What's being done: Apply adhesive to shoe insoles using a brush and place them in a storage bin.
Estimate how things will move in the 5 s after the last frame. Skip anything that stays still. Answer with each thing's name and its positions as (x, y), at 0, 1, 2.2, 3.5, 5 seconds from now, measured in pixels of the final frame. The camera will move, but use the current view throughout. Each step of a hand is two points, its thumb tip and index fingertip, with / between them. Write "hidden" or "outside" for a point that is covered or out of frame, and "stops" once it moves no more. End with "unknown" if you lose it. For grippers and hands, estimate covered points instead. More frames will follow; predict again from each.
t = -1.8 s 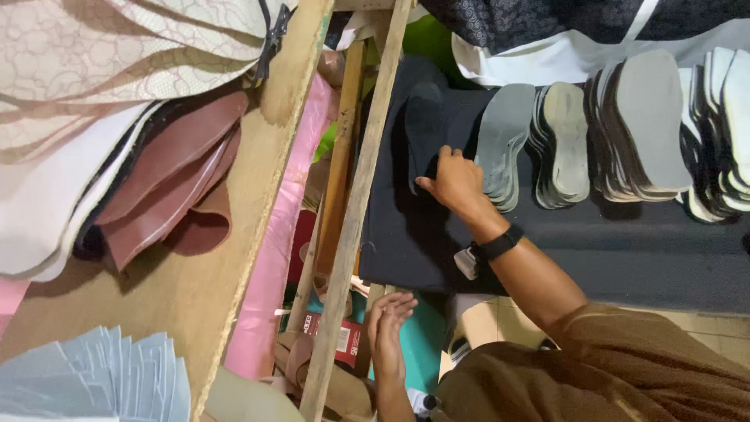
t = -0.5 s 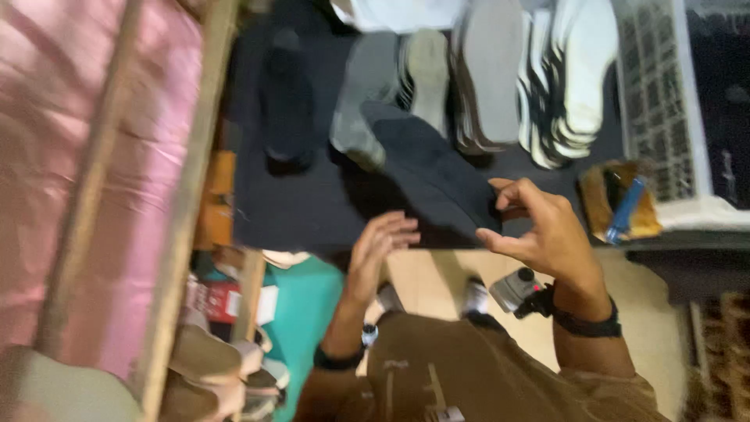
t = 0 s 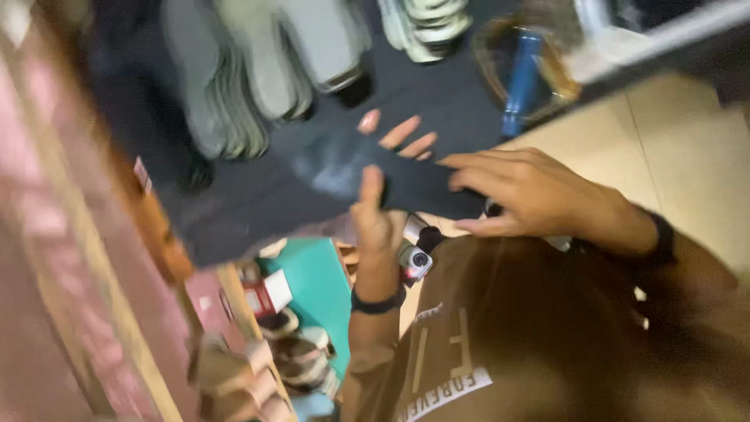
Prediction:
black insole: (387, 176) (443, 119) (482, 127) (526, 112) (530, 88)
blue-handled glue brush: (523, 73) (573, 62) (622, 94) (686, 100) (617, 140)
left hand: (373, 166)/(374, 115) (443, 115)/(458, 90) (439, 115)/(503, 102) (484, 96)/(551, 83) (473, 75)/(550, 54)
right hand: (460, 223)/(463, 182) (563, 84)/(559, 69) (646, 83)/(666, 52) (746, 92)/outside (670, 141)/(671, 106)

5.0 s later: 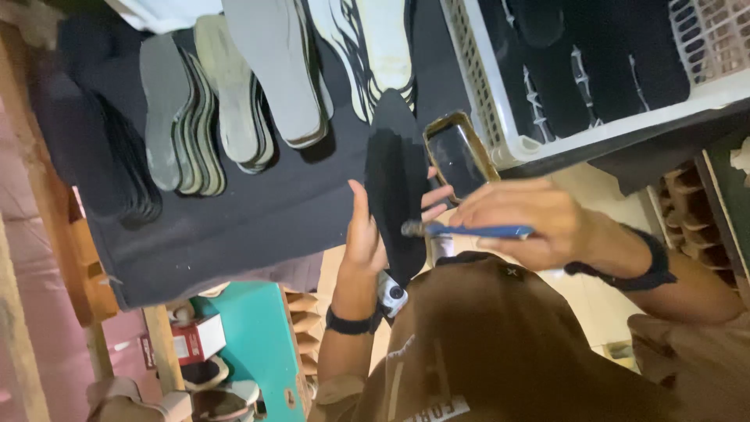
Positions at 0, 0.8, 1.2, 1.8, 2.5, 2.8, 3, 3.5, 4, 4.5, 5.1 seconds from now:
black insole: (397, 188) (390, 176) (389, 175) (403, 190) (404, 203) (401, 205) (394, 187) (399, 210) (387, 186) (376, 152) (377, 149)
blue-handled glue brush: (469, 231) (463, 213) (442, 195) (482, 162) (456, 194) (427, 201) (421, 266) (428, 201) (429, 247) (398, 289) (420, 276)
left hand: (345, 180)/(414, 158) (350, 176)/(414, 168) (349, 176)/(408, 167) (364, 183)/(417, 171) (367, 189)/(416, 182) (368, 187)/(417, 187) (329, 187)/(403, 182) (372, 188)/(413, 183) (348, 187)/(395, 175) (347, 184)/(369, 160) (351, 180)/(367, 151)
right hand: (478, 252)/(470, 228) (472, 229)/(464, 207) (456, 229)/(454, 216) (484, 170)/(485, 148) (461, 206)/(460, 186) (438, 226)/(438, 219) (432, 286)/(430, 280) (433, 225)/(435, 210) (435, 261)/(427, 241) (414, 307)/(408, 302) (431, 291)/(429, 286)

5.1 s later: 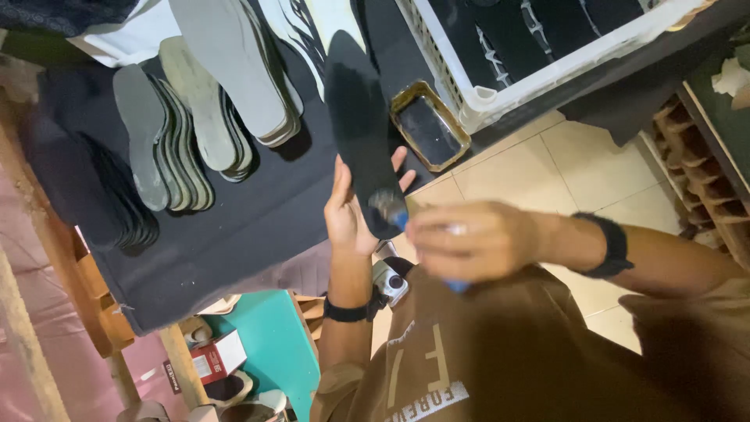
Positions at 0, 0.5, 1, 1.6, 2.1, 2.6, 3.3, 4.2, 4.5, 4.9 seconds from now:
black insole: (362, 131) (381, 126) (393, 120) (422, 122) (405, 128) (376, 158) (324, 216) (311, 220) (304, 221) (311, 225)
blue-handled glue brush: (418, 237) (457, 174) (490, 200) (496, 229) (451, 228) (436, 215) (352, 240) (341, 193) (340, 243) (392, 187)
left hand: (342, 166)/(352, 135) (355, 158)/(370, 127) (368, 149)/(380, 118) (395, 149)/(407, 115) (359, 165)/(395, 131) (337, 193)/(370, 165) (299, 246)/(312, 212) (286, 244)/(306, 215) (281, 240)/(297, 211) (285, 241)/(300, 210)
right hand: (432, 251)/(427, 243) (461, 191)/(464, 164) (498, 221)/(493, 197) (505, 241)/(503, 226) (485, 258)/(468, 233) (435, 230)/(431, 215) (351, 267)/(336, 251) (332, 215)/(326, 201) (342, 263)/(329, 254) (381, 215)/(374, 201)

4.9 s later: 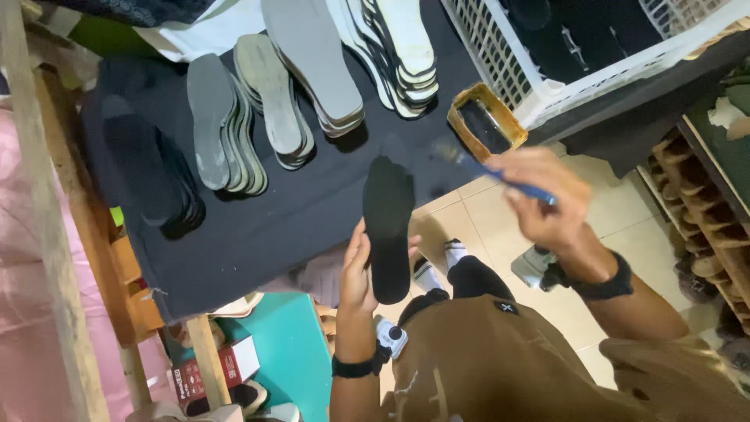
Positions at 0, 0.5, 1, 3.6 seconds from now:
black insole: (389, 220) (374, 233) (383, 229) outside
blue-handled glue brush: (497, 176) (506, 131) (494, 133) (507, 141)
left hand: (365, 234)/(377, 206) (351, 245)/(362, 220) (359, 238)/(369, 213) (439, 169)/(448, 154)
right hand: (496, 198)/(497, 181) (513, 157)/(500, 139) (487, 169)/(484, 147) outside

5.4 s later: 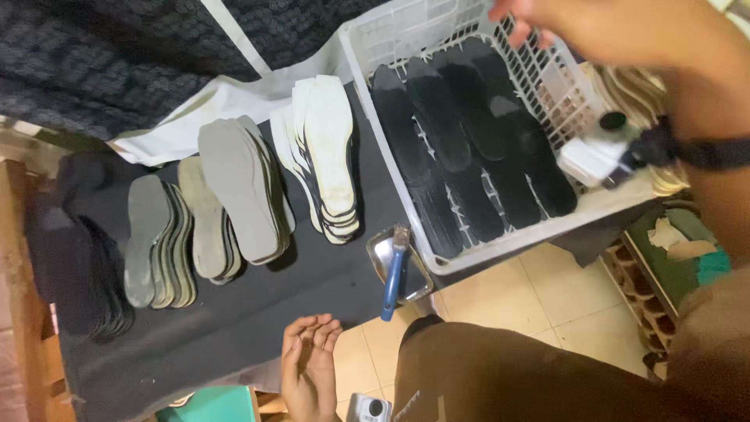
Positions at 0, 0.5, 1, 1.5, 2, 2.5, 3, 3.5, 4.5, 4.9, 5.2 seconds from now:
black insole: (61, 264) (61, 264) (61, 264) (61, 264) (61, 264) (61, 264) (49, 252) (26, 255) (64, 383) (278, 340) (306, 342)
left hand: (297, 340)/(311, 320) (307, 400)/(318, 379) outside outside outside/(23, 412) (39, 333)/(24, 327) (48, 318)/(39, 312) (22, 318)/(18, 302) outside/(31, 395) (251, 384)/(252, 333) (295, 371)/(296, 334)
right hand: (536, 14)/(511, 13) (570, 314)/(558, 288) (438, 340)/(431, 325) (187, 403)/(184, 387) (17, 402)/(18, 390) (7, 318)/(15, 289) (18, 302)/(33, 265) outside/(4, 269) outside (334, 400)/(322, 383) (401, 341)/(375, 321)

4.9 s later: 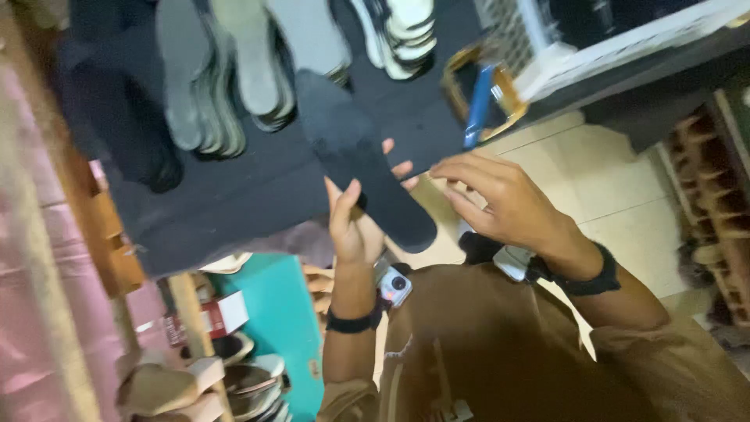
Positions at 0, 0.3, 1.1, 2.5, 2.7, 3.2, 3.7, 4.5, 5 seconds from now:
black insole: (361, 162) (377, 178) (377, 146) (383, 117) (374, 113) (369, 112) (357, 95) (460, 99) (462, 139)
blue-handled glue brush: (480, 96) (486, 84) (513, 70) (443, 76) (411, 122) (432, 114) (426, 198) (578, 167) (575, 195)
left hand: (354, 178)/(342, 136) (388, 184)/(379, 156) (356, 138)/(381, 112) (328, 92)/(385, 75) (315, 91)/(375, 74) (303, 92)/(376, 84) (301, 84)/(369, 60) (449, 111)/(474, 73) (443, 144)/(469, 123)
right hand: (446, 195)/(434, 172) (506, 148)/(481, 121) (521, 101)/(516, 79) (419, 74)/(415, 43) (393, 116)/(392, 92) (415, 121)/(410, 97) (427, 207)/(421, 190) (601, 162)/(602, 139) (585, 182)/(587, 165)

